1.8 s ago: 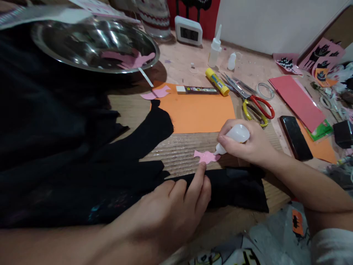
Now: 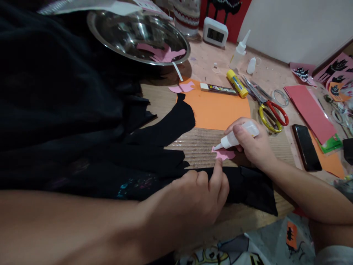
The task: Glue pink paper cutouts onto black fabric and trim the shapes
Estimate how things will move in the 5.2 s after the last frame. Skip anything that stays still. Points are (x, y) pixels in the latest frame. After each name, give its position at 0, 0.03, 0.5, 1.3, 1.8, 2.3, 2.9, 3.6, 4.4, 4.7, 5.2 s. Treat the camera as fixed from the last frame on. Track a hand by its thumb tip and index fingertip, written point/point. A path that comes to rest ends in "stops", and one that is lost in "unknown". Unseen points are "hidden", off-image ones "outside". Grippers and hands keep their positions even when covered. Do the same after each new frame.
white squeeze glue bottle: (238, 135) (238, 135) (240, 139) (242, 137) (267, 127) (242, 136) (246, 138) (244, 140) (243, 138) (243, 138) (246, 143)
right hand: (229, 123)/(229, 135) (229, 124)/(229, 136) (224, 135)/(226, 141) (225, 132)/(227, 139) (272, 108)/(251, 125) (227, 130)/(228, 138) (235, 129)/(231, 140) (225, 139)/(227, 143) (226, 137)/(229, 141) (225, 137)/(229, 142) (225, 141)/(230, 147)

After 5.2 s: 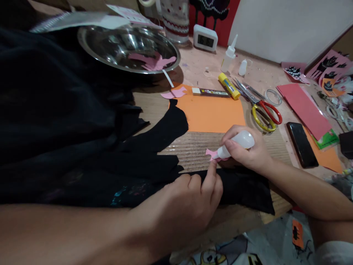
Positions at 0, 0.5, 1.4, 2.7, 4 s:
right hand: (216, 143)/(222, 149) (217, 142)/(223, 147) (216, 148)/(219, 152) (219, 147)/(226, 152) (222, 145)/(229, 152)

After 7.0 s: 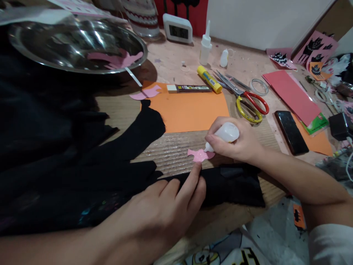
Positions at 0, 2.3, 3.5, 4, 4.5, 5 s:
white squeeze glue bottle: (224, 135) (228, 138) (246, 109) (272, 61) (249, 71) (251, 69)
left hand: (184, 193)/(201, 180) (184, 192)/(202, 185) (180, 195)/(201, 180) (182, 189)/(201, 175) (184, 190)/(201, 176) (204, 200)/(199, 182)
right hand: (202, 138)/(213, 144) (206, 141)/(218, 147) (245, 88)/(234, 107) (260, 66)/(262, 59) (245, 65)/(247, 63) (271, 116)/(270, 112)

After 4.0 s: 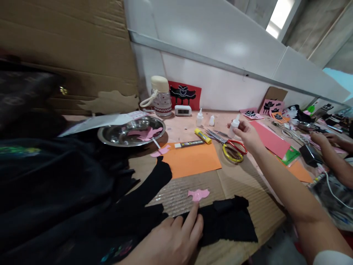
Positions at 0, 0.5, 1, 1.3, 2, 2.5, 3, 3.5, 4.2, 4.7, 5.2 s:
black fabric: (216, 222) (216, 222) (216, 222) (215, 219) outside outside (194, 249) (194, 232) (195, 229) (198, 240) (201, 231)
left hand: (181, 237)/(199, 219) (183, 237)/(199, 220) (202, 241)/(197, 223) (197, 219)/(195, 224) (208, 237)/outside outside/(199, 260) (194, 213)/(186, 217) (186, 193)/(182, 199) (182, 193)/(181, 191) (187, 217)/(195, 199) (190, 218)/(190, 198)
right hand: (229, 128)/(231, 123) (225, 122)/(226, 120) (243, 156)/(242, 153) (228, 210)/(228, 205) outside/(205, 212) (231, 246)/(224, 254) (223, 198)/(226, 203) (215, 181)/(216, 184) (215, 193)/(207, 177) (211, 256)/(193, 208) (221, 244)/(203, 211)

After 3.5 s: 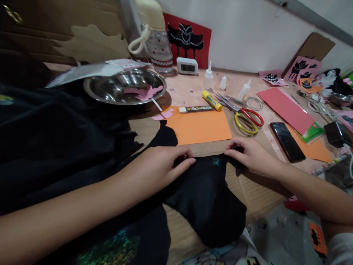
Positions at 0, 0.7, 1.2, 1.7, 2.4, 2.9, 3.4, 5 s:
pink paper cutout: hidden hidden hidden hidden hidden (212, 188) (214, 175) (211, 182)
black fabric: (201, 193) (202, 190) (205, 199) (207, 192) (205, 192) (208, 204) (194, 154) (199, 157)
left hand: (194, 161)/(189, 165) (189, 159)/(188, 157) (194, 183)/(203, 166) (198, 183)/(198, 164) (186, 167)/(181, 173) (166, 187)/(180, 196) (126, 189)/(163, 182) unknown
right hand: (224, 152)/(225, 155) (225, 164)/(216, 147) (217, 215)/(200, 174) (227, 207)/(210, 177) (228, 162)/(231, 162) (243, 179)/(241, 183) (265, 200)/(257, 207) (237, 98)/(233, 97)

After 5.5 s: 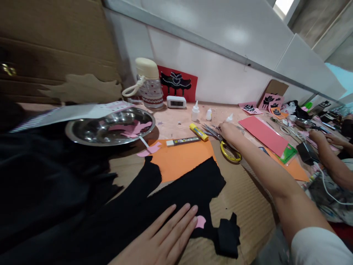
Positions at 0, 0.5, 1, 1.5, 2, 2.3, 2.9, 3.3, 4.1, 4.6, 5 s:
pink paper cutout: (200, 222) (200, 222) (192, 223) (191, 225) (189, 229) (189, 229) (184, 229) (187, 231) (190, 227) (192, 226) (193, 225)
black fabric: (186, 192) (186, 192) (188, 203) (187, 202) (184, 198) (185, 197) (187, 192) (186, 193) (188, 188) (192, 190) (191, 190)
thin dark tweezers: hidden (213, 133) (212, 143) (209, 158) (206, 178) (209, 166) (212, 167) stops
right hand: (217, 134)/(219, 130) (217, 133)/(214, 132) (191, 200)/(184, 204) (190, 198)/(184, 201) (202, 178)/(203, 183) (212, 164)/(215, 169) (187, 239)/(190, 232) (188, 234)/(186, 235) (188, 208)/(187, 207) (217, 179)/(221, 178) (196, 240)/(198, 235)

